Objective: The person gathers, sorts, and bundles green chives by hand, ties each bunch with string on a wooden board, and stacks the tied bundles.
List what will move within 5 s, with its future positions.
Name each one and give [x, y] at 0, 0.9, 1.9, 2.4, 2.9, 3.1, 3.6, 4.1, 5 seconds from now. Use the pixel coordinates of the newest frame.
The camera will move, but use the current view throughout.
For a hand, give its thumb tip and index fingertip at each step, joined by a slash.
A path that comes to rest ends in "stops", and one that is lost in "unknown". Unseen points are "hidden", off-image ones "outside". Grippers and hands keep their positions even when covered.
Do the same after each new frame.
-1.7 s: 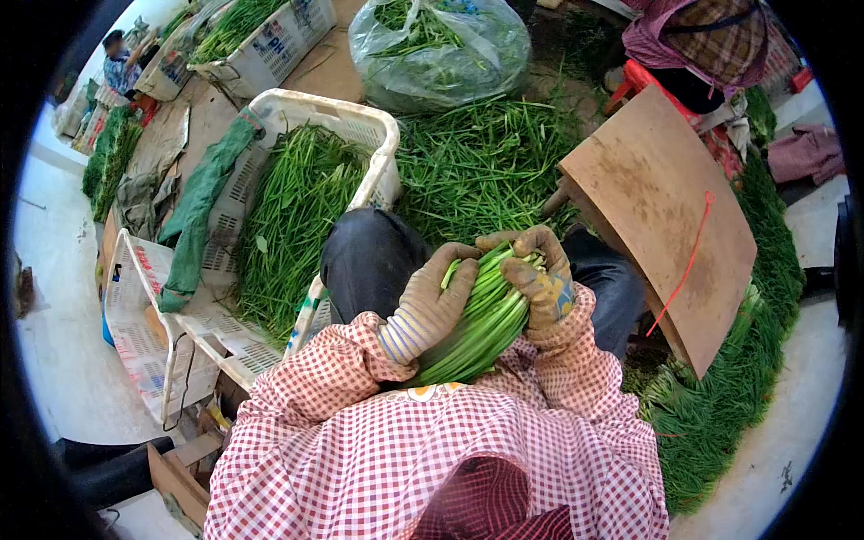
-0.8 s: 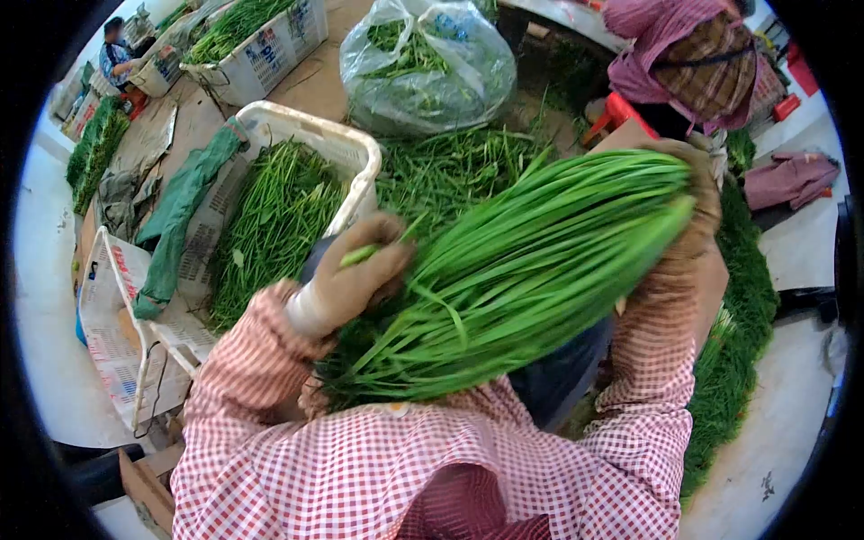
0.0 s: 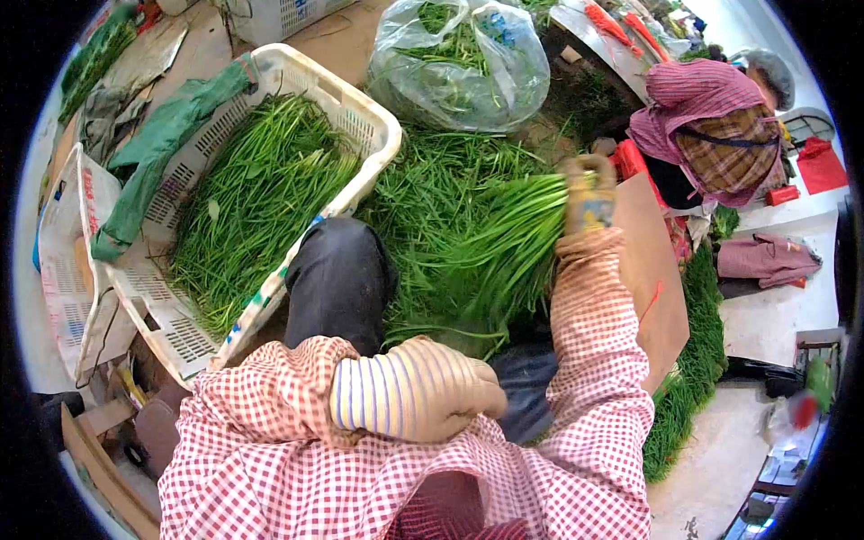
bunch of green chives: [506, 243] [468, 278] [704, 182] [652, 167] [592, 230] [592, 223] [609, 234] [557, 332] [529, 368]
left hand: [471, 422]/[496, 410] [440, 257]/[498, 253] [640, 248]/[657, 279] [637, 264]/[644, 254] [597, 270]/[609, 254] [611, 284]/[619, 268] [624, 321]/[634, 304] [539, 297]/[550, 277] [404, 355]/[426, 352]
right hand: [571, 160]/[575, 161] [535, 316]/[550, 311] [644, 316]/[677, 248] [631, 264]/[660, 229] [624, 339]/[625, 286] [571, 363]/[625, 298] [589, 339]/[610, 308] [571, 423]/[601, 393] [566, 448]/[600, 420]

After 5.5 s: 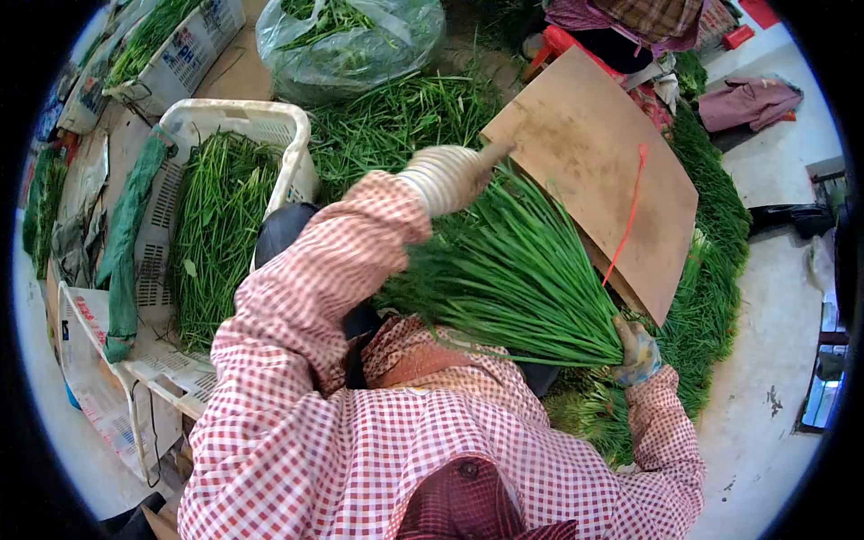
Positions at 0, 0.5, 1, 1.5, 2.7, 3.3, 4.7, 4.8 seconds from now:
bunch of green chives: [520, 277] [540, 265] [548, 103] [577, 149] [581, 156] [586, 163] [556, 101] [556, 101]
left hand: [485, 180]/[502, 149] [402, 230]/[410, 217] [613, 124]/[647, 141] [545, 58]/[555, 64] [611, 265]/[625, 239] [577, 123]/[569, 112] [288, 248]/[288, 227] [250, 234]/[248, 220]
right hand: [611, 359]/[614, 317] [635, 314]/[634, 256] [660, 186]/[658, 127] [647, 238]/[645, 211] [632, 244]/[657, 203] [633, 243]/[661, 207] [402, 154]/[390, 126] [307, 172]/[300, 151]

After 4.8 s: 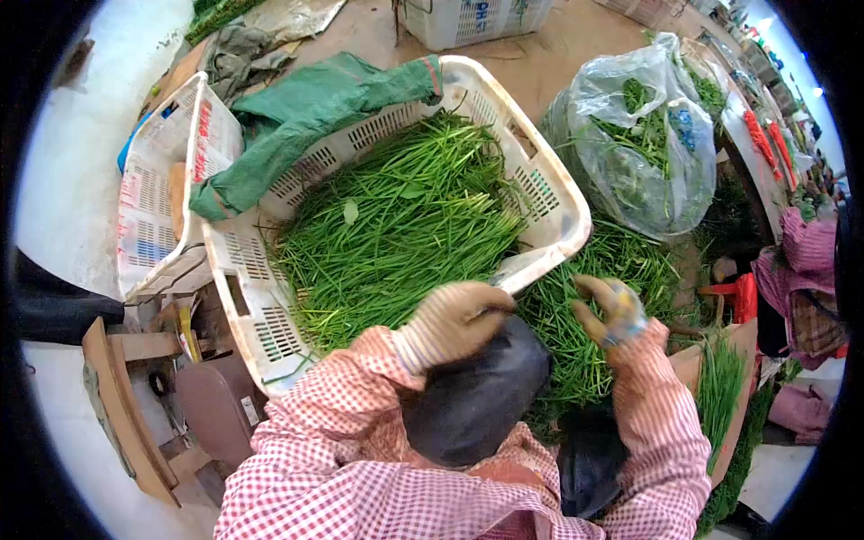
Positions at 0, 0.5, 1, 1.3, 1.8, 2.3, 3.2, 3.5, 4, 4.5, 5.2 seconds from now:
bunch of green chives: hidden [436, 242] [456, 237] [451, 237] [444, 231] [449, 243] [460, 251] [444, 240] [449, 229] [427, 240] [417, 255]
left hand: [499, 319]/[507, 303] [495, 265]/[483, 219] [472, 251]/[470, 223] [469, 248]/[458, 220] [477, 249]/[467, 230] [471, 246]/[466, 220] [465, 241]/[453, 228] [441, 223]/[439, 210] [458, 242]/[455, 221] [434, 201]/[434, 185] [456, 292]/[448, 248]
right hand: [580, 308]/[586, 280] [536, 238]/[536, 225] [540, 238]/[538, 223] [509, 245]/[528, 204] [479, 227]/[503, 217] [492, 234]/[506, 231] [503, 242]/[493, 217] [487, 221]/[508, 215] [463, 189]/[479, 180] [452, 212]/[462, 196] [420, 261]/[421, 229]

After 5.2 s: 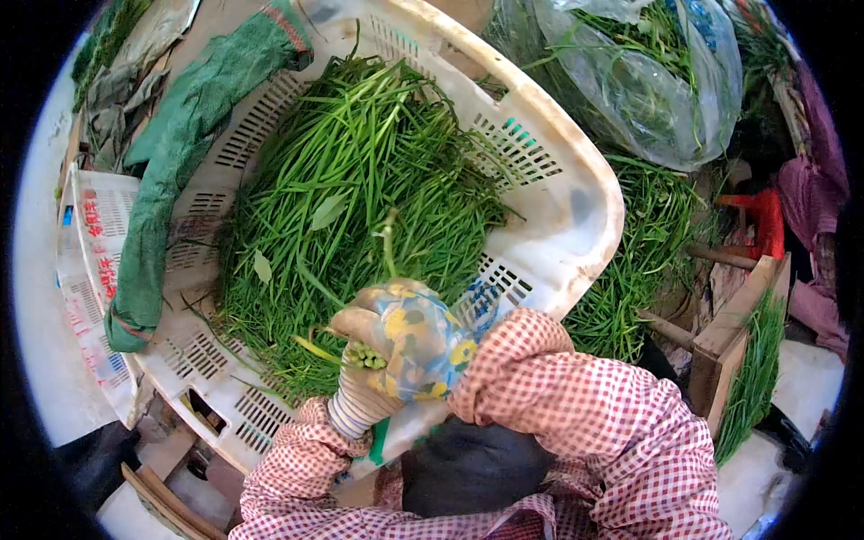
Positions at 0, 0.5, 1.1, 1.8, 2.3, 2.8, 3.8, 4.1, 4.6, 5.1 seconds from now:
bunch of green chives: [358, 344] [401, 391] [726, 290] [705, 419] [720, 529] outside hidden hidden hidden [638, 492]
left hand: [432, 372]/[399, 318] [411, 307]/[412, 282] [346, 373]/[357, 358] outside outside outside/[708, 477] unknown
right hand: [362, 373]/[344, 317] [415, 404]/[414, 362] [750, 307]/[757, 296] [797, 389]/[816, 367] unknown

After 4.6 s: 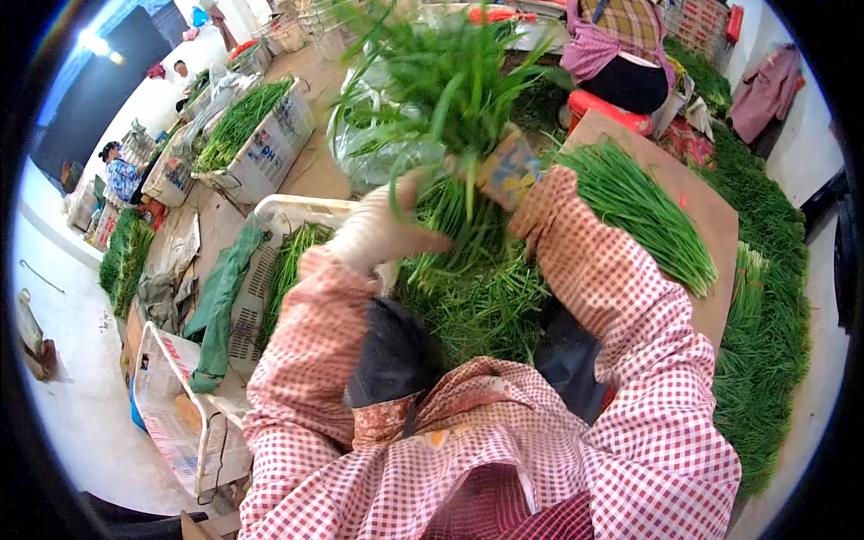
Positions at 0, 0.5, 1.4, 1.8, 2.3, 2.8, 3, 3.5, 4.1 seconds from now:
bunch of green chives: [459, 148] [428, 286] [446, 350] [443, 345] [446, 343] [453, 345] [453, 354] [461, 345] [462, 345]
leafy weed sprigs: hidden hidden hidden hidden [439, 295] [474, 284] [462, 288] [534, 213] [479, 207]
left hand: [444, 233]/[430, 186] [413, 271]/[440, 279] [445, 418]/[461, 391] [456, 413]/[462, 375] [456, 386]/[460, 364] [443, 371]/[462, 353] [447, 391]/[463, 371] [445, 363]/[468, 349] [435, 360]/[460, 352]
right hand: [492, 124]/[462, 110] [417, 338]/[389, 334] [527, 189]/[520, 196] [468, 323]/[470, 264] [458, 286]/[454, 280] [467, 322]/[463, 289] [470, 313]/[469, 293] [507, 229]/[498, 242] [468, 235]/[473, 225]

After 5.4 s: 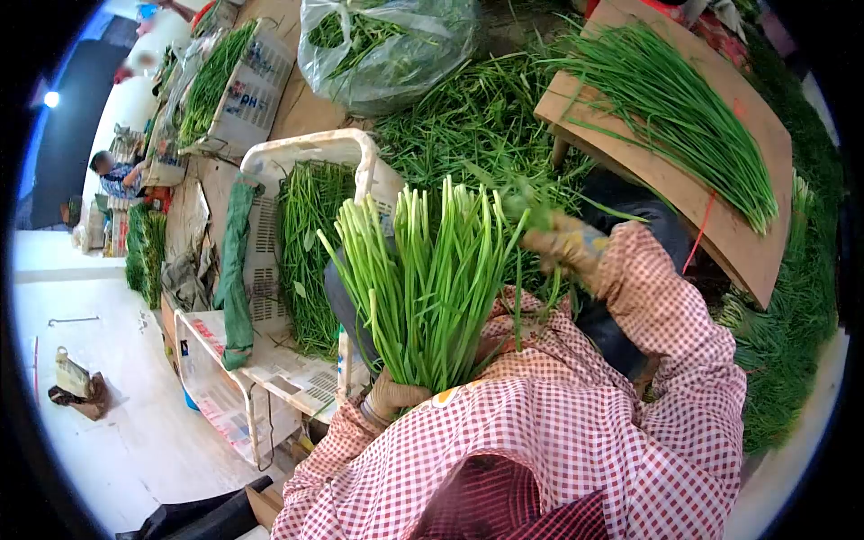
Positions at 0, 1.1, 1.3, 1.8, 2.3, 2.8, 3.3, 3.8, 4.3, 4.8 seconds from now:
bunch of green chives: [425, 300] [446, 296] [448, 294] [458, 291] [456, 290] [448, 298] [421, 292] [482, 292] [505, 293] [458, 296]
leafy weed sprigs: [524, 205] [483, 156] [439, 166] [446, 197] hidden hidden hidden hidden hidden hidden
left hand: [429, 400]/[442, 349] [439, 381]/[450, 340] [440, 379]/[450, 340] [437, 370]/[449, 333] [442, 362]/[450, 325] [452, 370]/[460, 321] [437, 383]/[431, 334] [446, 369]/[435, 317] [453, 391]/[479, 308] [445, 369]/[452, 305]
right hand: [522, 246]/[515, 223] [477, 178]/[468, 174] [441, 181]/[439, 181] [471, 239]/[458, 218] [494, 164]/[504, 158] [451, 273]/[445, 254] [532, 146]/[523, 152] [505, 149]/[432, 171] [504, 167]/[465, 178] [509, 337]/[498, 244]

